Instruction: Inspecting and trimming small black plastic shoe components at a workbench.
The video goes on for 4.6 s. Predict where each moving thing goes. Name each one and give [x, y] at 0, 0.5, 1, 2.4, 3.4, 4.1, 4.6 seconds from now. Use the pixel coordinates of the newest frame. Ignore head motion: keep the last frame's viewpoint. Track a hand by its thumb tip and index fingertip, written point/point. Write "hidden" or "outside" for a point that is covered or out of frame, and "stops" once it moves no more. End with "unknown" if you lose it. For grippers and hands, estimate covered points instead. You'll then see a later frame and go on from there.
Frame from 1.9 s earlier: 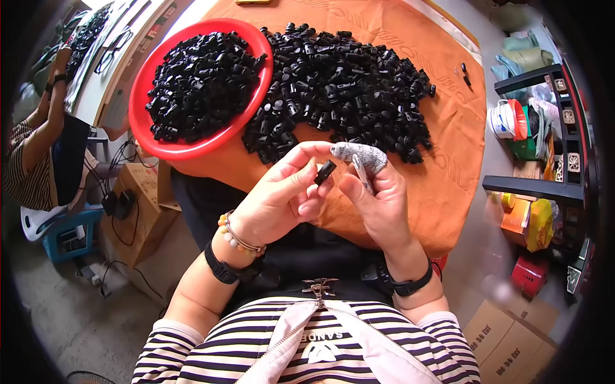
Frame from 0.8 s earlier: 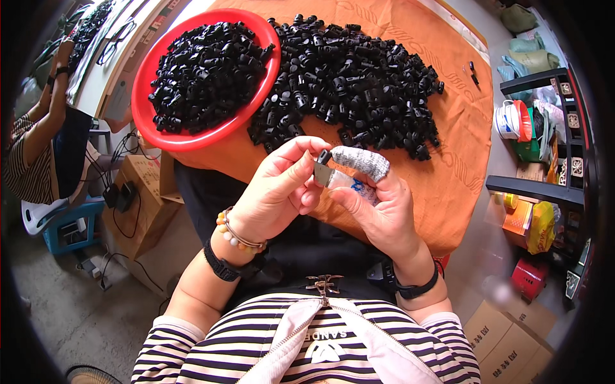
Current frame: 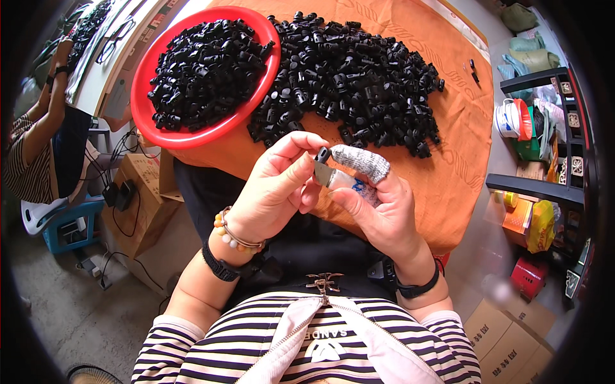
small knife with taped handle: [342, 181] [345, 177] [354, 158] [381, 156] [366, 162] [346, 158] [339, 179]
small black plastic part: hidden hidden hidden [356, 157] [329, 173] [320, 164] [319, 157]
left hand: [307, 155]/[321, 145] [307, 158]/[321, 148] [311, 158]/[329, 151] [328, 165]/[337, 160] [318, 149]/[341, 157] [311, 149]/[326, 153] [308, 145]/[315, 149]
right hand: [339, 193]/[340, 156] [340, 192]/[340, 157] [341, 171]/[350, 121] [361, 157]/[374, 124] [341, 169]/[349, 130] [349, 176]/[355, 131] [335, 189]/[336, 154]

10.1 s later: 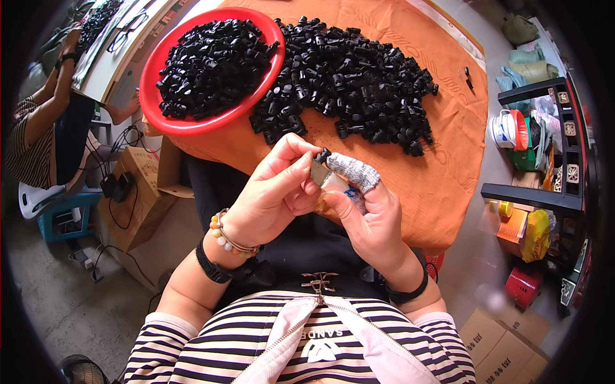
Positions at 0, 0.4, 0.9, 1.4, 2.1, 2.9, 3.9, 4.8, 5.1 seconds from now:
small knife with taped handle: [335, 183] [335, 185] [332, 182] [327, 178] [325, 174] [338, 136] [319, 169] stops
small black plastic part: [322, 156] [322, 159] [318, 159] [311, 154] [308, 155] [312, 157] [306, 145] stops
left hand: [304, 155]/[314, 154] [303, 161]/[313, 159] [299, 160]/[309, 157] [295, 157]/[304, 153] [291, 155]/[301, 152] [296, 154]/[309, 151] [286, 149]/[296, 143] stops
right hand: [330, 194]/[335, 163] [332, 194]/[335, 166] [331, 191]/[328, 168] [325, 188]/[324, 162] [325, 184]/[323, 160] [329, 153]/[335, 119] [318, 180]/[319, 148] [320, 178]/[317, 153] [319, 180]/[315, 156]

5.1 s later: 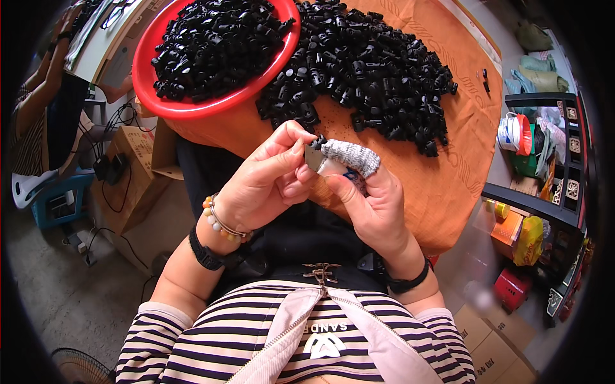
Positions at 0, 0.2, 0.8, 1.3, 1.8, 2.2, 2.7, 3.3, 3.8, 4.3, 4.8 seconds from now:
small knife with taped handle: [332, 168] [332, 168] [361, 148] [372, 135] [407, 141] [379, 124] [381, 156] [362, 166] [345, 174] stops
small black plastic part: hidden hidden hidden hidden hidden hidden [354, 152] [329, 154] [331, 148] stops
left hand: [297, 145]/[308, 138] [297, 147]/[309, 138] [300, 141]/[315, 138] [301, 143]/[314, 140] [158, 51]/[177, 34] [282, 108]/[297, 99] [327, 127]/[351, 141] [320, 142]/[332, 138] [314, 143]/[331, 134] unknown
right hand: [333, 178]/[330, 152] [333, 178]/[329, 152] [367, 158]/[359, 125] [359, 146]/[366, 112] [391, 143]/[411, 116] [383, 136]/[390, 112] [369, 160]/[393, 106] [360, 177]/[367, 132] [344, 186]/[353, 144] stops

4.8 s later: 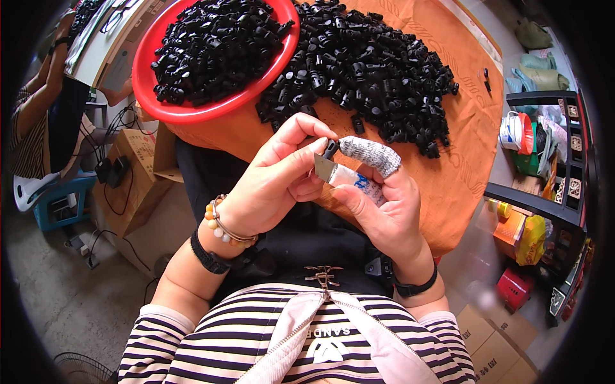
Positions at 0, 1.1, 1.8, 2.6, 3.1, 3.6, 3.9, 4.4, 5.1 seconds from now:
small knife with taped handle: [343, 176] [350, 133] [422, 138] [378, 161] [353, 170] [351, 169] [350, 169] [353, 164] [347, 169]
small black plastic part: [331, 149] [325, 163] hidden hidden hidden hidden hidden hidden hidden
small black plastic part: hidden hidden hidden [351, 160] [335, 144] [338, 144] [338, 145] [331, 153] [337, 144]
left hand: [315, 145]/[328, 137] [314, 151]/[330, 149] [198, 76]/[213, 50] [343, 138]/[363, 142] [321, 144]/[338, 128] [321, 143]/[341, 133] [318, 143]/[339, 135] stops
right hand: [341, 189]/[349, 147] [342, 153]/[356, 113] [413, 141]/[435, 117] [363, 172]/[386, 109] [351, 177]/[359, 136] [349, 177]/[353, 141] [350, 177]/[354, 141] [350, 181]/[355, 144] [346, 180]/[355, 138]

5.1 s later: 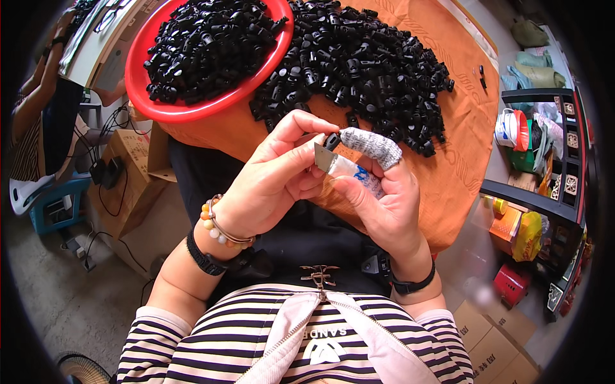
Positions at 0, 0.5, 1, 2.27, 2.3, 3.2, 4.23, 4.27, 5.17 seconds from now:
small knife with taped handle: [342, 167] [349, 160] [353, 137] [369, 137] [369, 139] [343, 162] stops
small black plastic part: [332, 141] [323, 152] [335, 153] hidden hidden hidden hidden hidden hidden
small black plastic part: [353, 120] [353, 120] hidden [348, 131] [345, 136] [326, 136] stops
left hand: [314, 142]/[330, 129] [312, 142]/[331, 132] [318, 149]/[337, 138] [305, 125]/[315, 112] [307, 124]/[318, 112] [310, 135]/[328, 122] [311, 138]/[326, 124] [310, 137]/[326, 124] [307, 141]/[327, 126]
right hand: [341, 178]/[350, 135] [349, 175]/[353, 138] [339, 149]/[354, 104] [355, 140]/[373, 103] [354, 143]/[373, 103] [341, 173]/[346, 134] [342, 175]/[344, 133] stops

